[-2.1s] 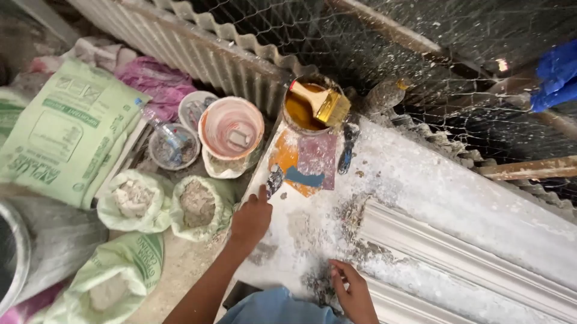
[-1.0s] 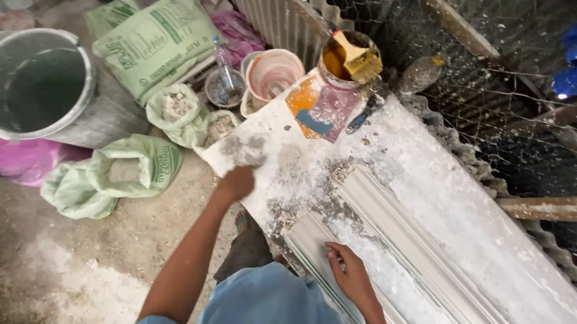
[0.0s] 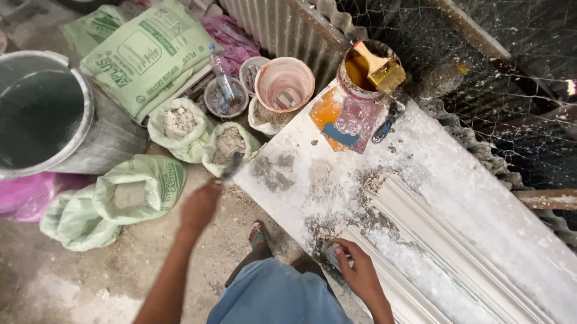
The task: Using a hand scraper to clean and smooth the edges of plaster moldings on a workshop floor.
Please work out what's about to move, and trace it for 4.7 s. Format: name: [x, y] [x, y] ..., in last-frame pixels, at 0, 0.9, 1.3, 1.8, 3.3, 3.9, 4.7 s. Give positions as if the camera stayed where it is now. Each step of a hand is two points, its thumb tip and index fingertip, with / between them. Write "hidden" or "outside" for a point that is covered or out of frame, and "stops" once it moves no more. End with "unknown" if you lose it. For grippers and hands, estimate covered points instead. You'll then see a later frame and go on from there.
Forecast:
metal scraper with purple handle: [226, 173] [301, 206] [292, 239] [313, 257] [322, 239] [321, 243] [340, 234]
left hand: [221, 186]/[219, 185] [293, 226]/[297, 206] [281, 260]/[285, 247] [302, 269]/[308, 254] [311, 252]/[309, 246] [330, 245]/[324, 242] [335, 244]/[329, 244]
right hand: [337, 248]/[331, 240] [355, 270]/[353, 262] [321, 249]/[328, 242] [342, 239]/[339, 243] [349, 242]/[349, 240] [352, 245]/[353, 245] [349, 246]/[350, 245]

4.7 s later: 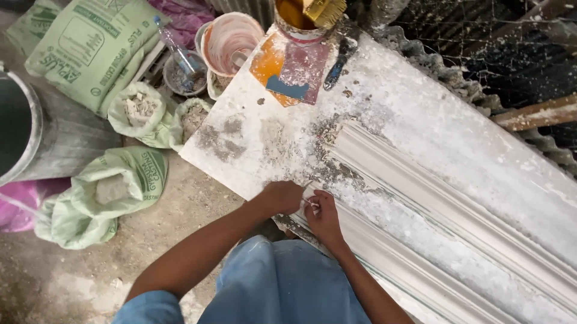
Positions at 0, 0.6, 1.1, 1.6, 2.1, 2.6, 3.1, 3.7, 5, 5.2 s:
metal scraper with purple handle: [299, 193] [263, 199] [278, 199] [278, 198] [252, 157] [205, 129] [206, 141] [304, 164] [330, 150] [335, 149]
left hand: [294, 204]/[291, 205] [256, 224]/[268, 204] [272, 219]/[281, 208] [270, 217]/[281, 204] [251, 171]/[250, 162] [196, 133]/[203, 123] [212, 145]/[199, 137] [299, 182]/[297, 173] [321, 167]/[321, 160] [331, 161]/[328, 159]
right hand: [309, 203]/[310, 203] [308, 204]/[310, 203] [307, 205]/[309, 203] [307, 204]/[311, 201] [304, 203]/[308, 199] [320, 216]/[320, 206] [342, 209]/[338, 203] [354, 167]/[357, 162] [350, 131]/[353, 139] [350, 133]/[354, 137]

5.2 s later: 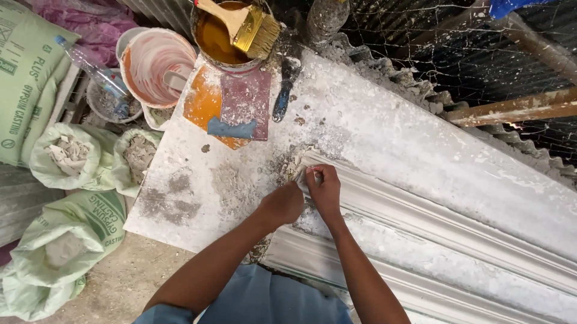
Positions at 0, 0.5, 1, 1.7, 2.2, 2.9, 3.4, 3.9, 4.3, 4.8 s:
metal scraper with purple handle: [298, 183] [276, 185] [294, 177] [285, 185] [291, 165] [263, 183] [274, 185] [285, 162] [274, 160] [125, 192]
left hand: [296, 198]/[292, 194] [269, 200]/[272, 192] [284, 193]/[285, 187] [300, 179]/[293, 180] [304, 165]/[299, 167] [260, 211]/[268, 188] [265, 215]/[277, 193] [278, 188]/[290, 171] [260, 183]/[276, 168] [136, 202]/[110, 193]
right hand: [309, 169]/[314, 172] [310, 172]/[315, 169] [313, 172]/[316, 169] [316, 176]/[319, 176] [316, 178]/[319, 175] [312, 176]/[315, 177] [312, 177]/[314, 177] [312, 177]/[315, 178] [311, 175]/[312, 177] [291, 183]/[297, 170]

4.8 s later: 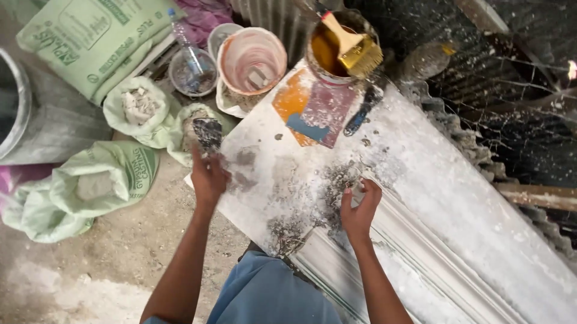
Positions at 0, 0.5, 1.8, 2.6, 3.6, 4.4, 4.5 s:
metal scraper with purple handle: [208, 146] [223, 193] [423, 260] [446, 237] [399, 179] [399, 210] [400, 209]
left hand: [214, 157]/[196, 142] [217, 188]/[230, 183] [424, 275]/[413, 249] [419, 236]/[428, 229] [386, 181]/[380, 157] [385, 202]/[405, 204] [389, 202]/[405, 205]
right hand: [352, 189]/[362, 180] [336, 213]/[342, 205] [428, 281]/[429, 259] [460, 249]/[447, 235] [404, 187]/[401, 183] [460, 302]/[476, 295] [462, 305]/[484, 304]

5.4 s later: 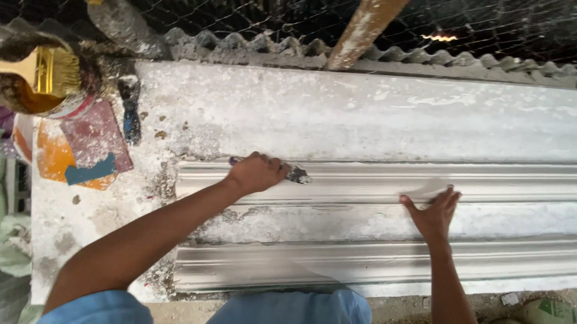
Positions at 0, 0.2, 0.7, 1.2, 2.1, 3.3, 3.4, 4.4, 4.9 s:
metal scraper with purple handle: [281, 171] [313, 168] [345, 166] [363, 167] [410, 166] outside outside outside outside
left hand: [269, 174]/[283, 167] [301, 171]/[315, 166] [335, 168]/[347, 163] [351, 168]/[359, 165] [402, 168]/[412, 163] outside outside outside outside
right hand: [399, 194]/[452, 187] [399, 197]/[456, 189] [407, 196]/[460, 186] [445, 207]/[471, 191] [472, 204]/[497, 196] outside outside outside outside

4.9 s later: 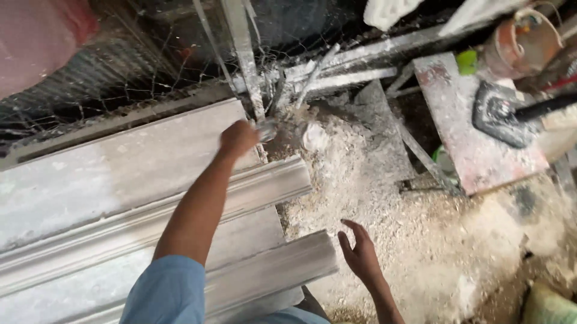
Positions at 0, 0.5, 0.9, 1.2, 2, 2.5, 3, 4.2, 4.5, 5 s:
metal scraper with purple handle: [259, 133] [233, 126] [206, 152] [276, 216] [349, 233] [330, 193] [337, 179] [358, 259] [370, 260] [339, 253]
left hand: [260, 132]/[248, 137] [228, 130]/[247, 116] [192, 166]/[208, 154] [271, 237]/[278, 233] [257, 202]/[249, 187] [257, 199]/[252, 186] [256, 198]/[253, 187] [258, 201]/[254, 189] [257, 202]/[253, 188] [315, 260]/[321, 244]
right hand: [341, 234]/[343, 221] [331, 210]/[330, 201] [334, 228]/[333, 216] [286, 263]/[288, 235] [354, 248]/[355, 233] [330, 199]/[331, 193] [343, 186]/[341, 181] [364, 266]/[359, 256] [378, 273]/[374, 259] [351, 268]/[345, 273]

